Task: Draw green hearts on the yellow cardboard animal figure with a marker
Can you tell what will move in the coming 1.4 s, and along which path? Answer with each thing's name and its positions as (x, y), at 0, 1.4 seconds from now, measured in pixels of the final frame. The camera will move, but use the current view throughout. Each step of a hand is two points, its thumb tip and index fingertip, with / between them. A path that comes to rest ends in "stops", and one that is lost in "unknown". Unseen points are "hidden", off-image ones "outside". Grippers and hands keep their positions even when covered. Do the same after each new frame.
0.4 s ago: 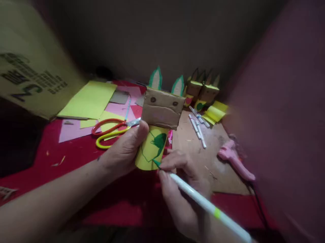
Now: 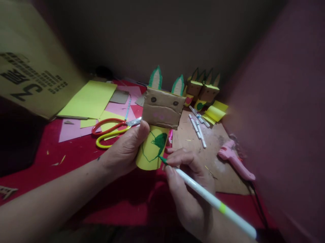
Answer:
white marker with green tip: (207, 196) (204, 203)

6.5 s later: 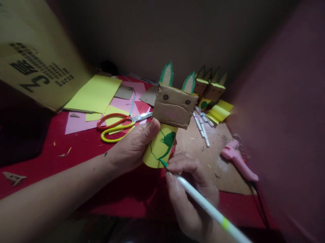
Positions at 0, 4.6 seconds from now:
white marker with green tip: (207, 206) (215, 204)
left hand: (165, 117)/(175, 136) (171, 122)/(184, 128)
right hand: (170, 172)/(169, 177) (174, 165)/(175, 171)

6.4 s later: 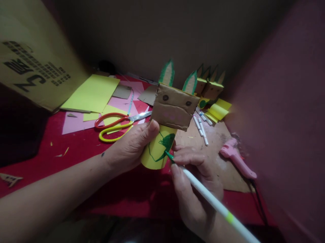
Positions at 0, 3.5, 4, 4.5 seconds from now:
right hand: (173, 166)/(174, 169) (170, 168)/(170, 176) (172, 166)/(171, 174) (174, 163)/(175, 167)

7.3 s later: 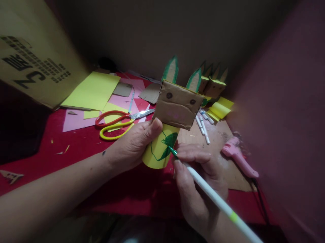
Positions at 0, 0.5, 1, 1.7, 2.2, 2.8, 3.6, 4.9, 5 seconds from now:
white marker with green tip: (216, 198) (213, 202) (216, 198) (213, 202) (215, 200) (215, 199) (215, 199) (211, 202) (210, 202)
right hand: (176, 159)/(177, 165) (175, 161)/(175, 170) (175, 159)/(176, 163) (172, 165)/(172, 174) (176, 161)/(177, 165) (176, 160)/(176, 164) (177, 161)/(177, 167) (172, 164)/(173, 174) (171, 165)/(171, 175)

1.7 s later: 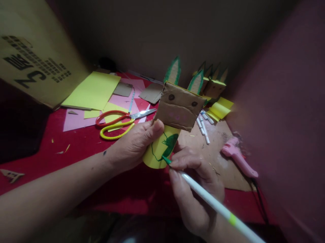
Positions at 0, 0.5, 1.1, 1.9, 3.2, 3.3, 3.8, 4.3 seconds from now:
right hand: (172, 165)/(172, 174) (176, 161)/(178, 164) (176, 160)/(177, 164) (177, 161)/(177, 166) (172, 164)/(173, 173) (171, 165)/(172, 175) (174, 162)/(175, 169) (175, 160)/(177, 164)

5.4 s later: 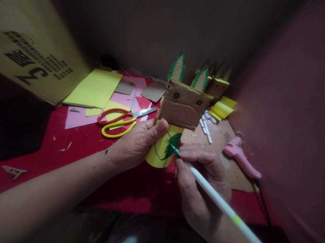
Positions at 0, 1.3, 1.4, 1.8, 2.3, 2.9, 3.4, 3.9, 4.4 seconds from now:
white marker with green tip: (217, 198) (214, 201) (214, 201) (216, 200) (216, 202) (216, 203) (215, 203) (222, 202) (207, 178)
left hand: (173, 120)/(182, 132) (174, 122)/(184, 129) (174, 121)/(184, 130) (173, 122)/(183, 131) (175, 119)/(184, 131) (175, 120)/(185, 129) (175, 118)/(186, 127) (173, 114)/(186, 126) unknown
right hand: (177, 158)/(180, 164) (175, 160)/(175, 169) (175, 160)/(176, 169) (175, 162)/(177, 171) (176, 164)/(175, 173) (174, 167)/(174, 176) (174, 166)/(174, 177) (173, 168)/(172, 178) (169, 155)/(164, 158)

